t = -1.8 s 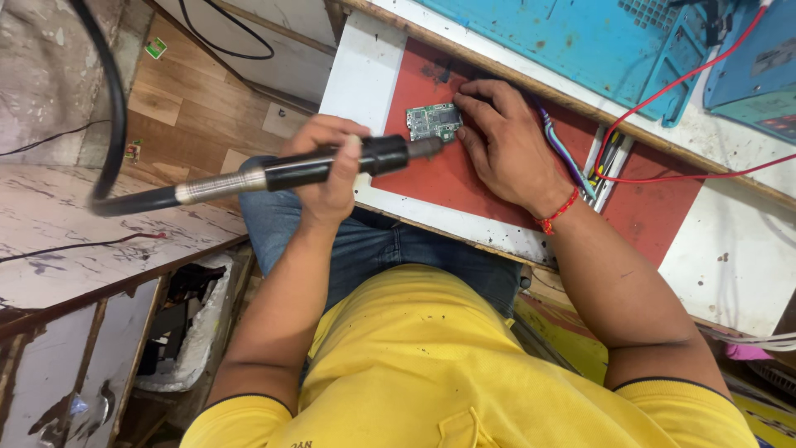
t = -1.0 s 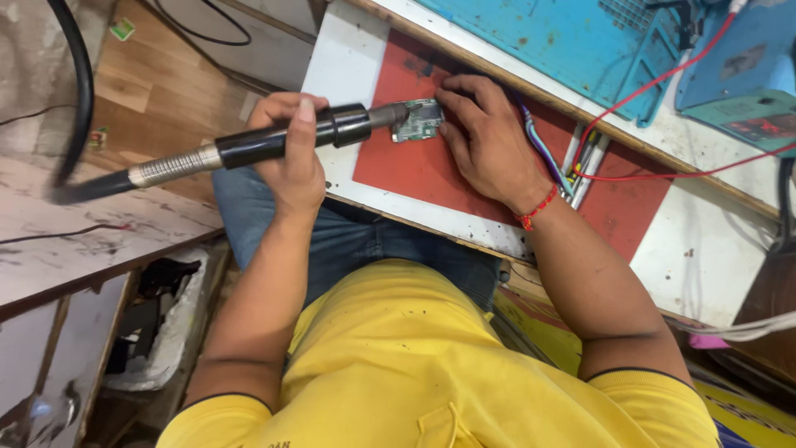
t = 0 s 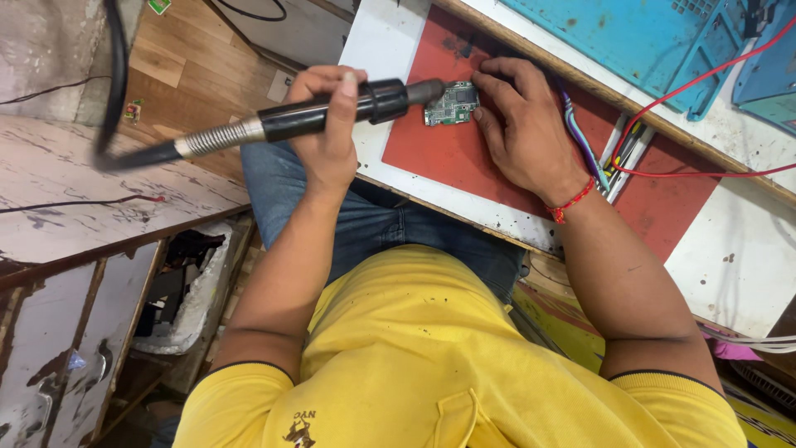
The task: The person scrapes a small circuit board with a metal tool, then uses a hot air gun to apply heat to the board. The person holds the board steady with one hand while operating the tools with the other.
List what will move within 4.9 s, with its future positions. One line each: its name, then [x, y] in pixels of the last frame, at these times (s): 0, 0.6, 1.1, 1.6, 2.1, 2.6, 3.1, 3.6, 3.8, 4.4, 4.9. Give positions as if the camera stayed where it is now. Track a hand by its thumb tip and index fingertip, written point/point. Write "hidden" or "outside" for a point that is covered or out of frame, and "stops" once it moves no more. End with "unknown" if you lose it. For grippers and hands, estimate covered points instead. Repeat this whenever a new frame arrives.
black hot air gun: [305, 118] [322, 135] [312, 137] [309, 130] [297, 128] [304, 125] [309, 122] [315, 126] [310, 123] [320, 140] [315, 135]

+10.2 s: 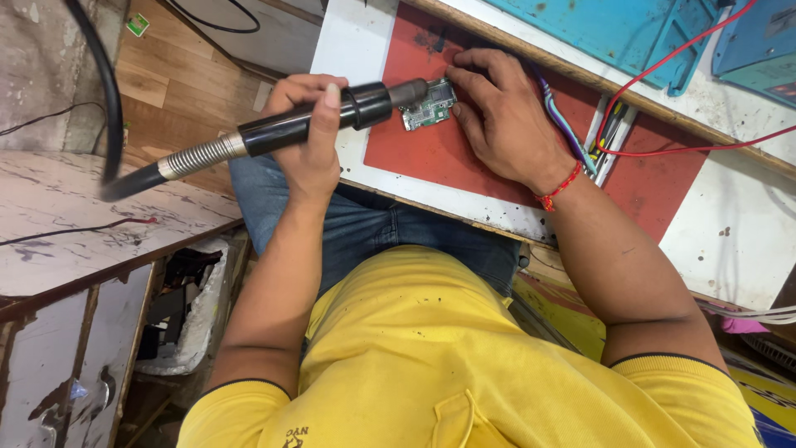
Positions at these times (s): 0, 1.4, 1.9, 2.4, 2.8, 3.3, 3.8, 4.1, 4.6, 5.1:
black hot air gun: [282, 129] [277, 132] [279, 131] [281, 132] [279, 134] [286, 143] [287, 146] [292, 148] stops
left hand: [338, 102]/[332, 111] [333, 98]/[325, 106] [333, 101]/[328, 110] [331, 100]/[327, 110] [329, 100]/[322, 110] [338, 112]/[329, 126] [340, 112]/[330, 126] [347, 115]/[338, 127] [345, 111]/[336, 123] [351, 115]/[340, 127]

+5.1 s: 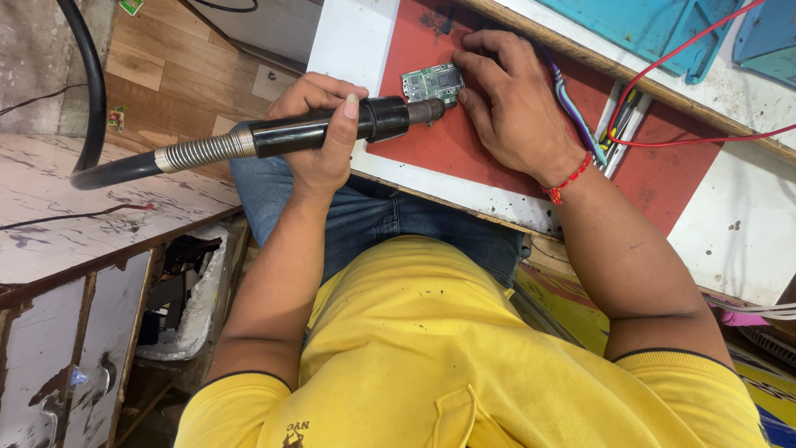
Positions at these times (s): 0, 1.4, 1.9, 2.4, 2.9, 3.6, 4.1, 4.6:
black hot air gun: [295, 134] [295, 137] [291, 136] [291, 133] [295, 135] [297, 134] [290, 130] [274, 122]
left hand: [353, 101]/[341, 113] [351, 104]/[339, 118] [349, 100]/[337, 113] [347, 98]/[338, 111] [351, 100]/[340, 112] [347, 96]/[338, 109] [340, 93]/[331, 91] [328, 89]/[322, 89]

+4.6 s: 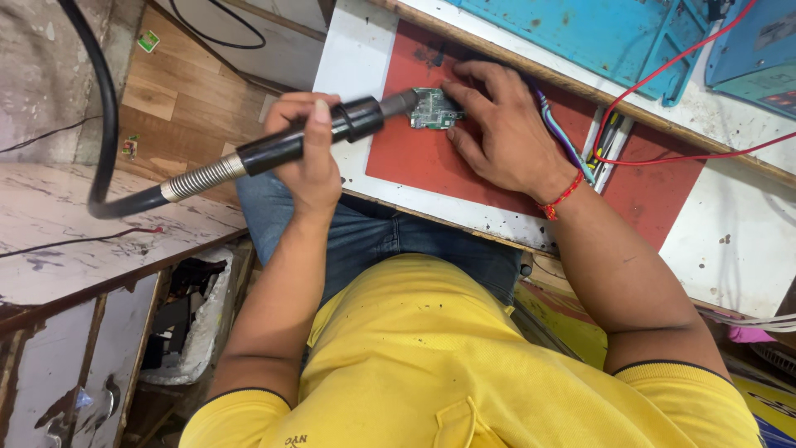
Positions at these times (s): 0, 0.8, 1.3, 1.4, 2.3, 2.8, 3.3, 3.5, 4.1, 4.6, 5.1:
black hot air gun: [279, 149] [306, 156] [304, 158] [287, 150] [285, 146] [289, 147] [299, 151] [289, 145] stops
left hand: [329, 119]/[323, 119] [349, 119]/[339, 121] [348, 124]/[341, 122] [341, 122]/[338, 119] [339, 116]/[336, 121] [338, 114]/[332, 122] [341, 115]/[332, 124] [337, 115]/[331, 126] [331, 114]/[324, 120] [340, 117]/[332, 124] [338, 114]/[330, 122]
right hand: [455, 134]/[447, 84] [463, 119]/[454, 77] [461, 120]/[452, 83] [460, 120]/[452, 83] [459, 119]/[450, 81] [458, 119]/[449, 80] [459, 120]/[454, 84] [461, 125]/[455, 85] stops

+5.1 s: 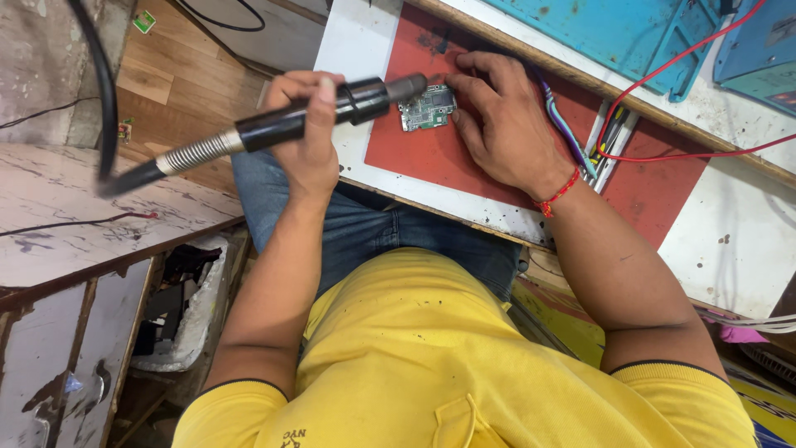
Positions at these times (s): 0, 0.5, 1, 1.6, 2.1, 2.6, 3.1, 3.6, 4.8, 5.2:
black hot air gun: [279, 127] [281, 130] [288, 131] [275, 130] [276, 128] [285, 127] [290, 129] [277, 118] [275, 137] [256, 122]
left hand: [335, 98]/[327, 107] [332, 100]/[324, 110] [335, 98]/[326, 108] [332, 96]/[325, 108] [328, 95]/[323, 106] [332, 99]/[324, 108] [339, 92]/[329, 105] [339, 98]/[326, 103] [330, 108]/[312, 103] [313, 95]/[297, 88]
right hand: [459, 117]/[451, 77] [459, 114]/[452, 75] [462, 109]/[455, 70] [458, 111]/[452, 72] [460, 114]/[454, 74] [459, 112]/[453, 72] [461, 109]/[454, 69] [460, 110]/[453, 71] [452, 101]/[444, 61] [437, 89]/[431, 47]

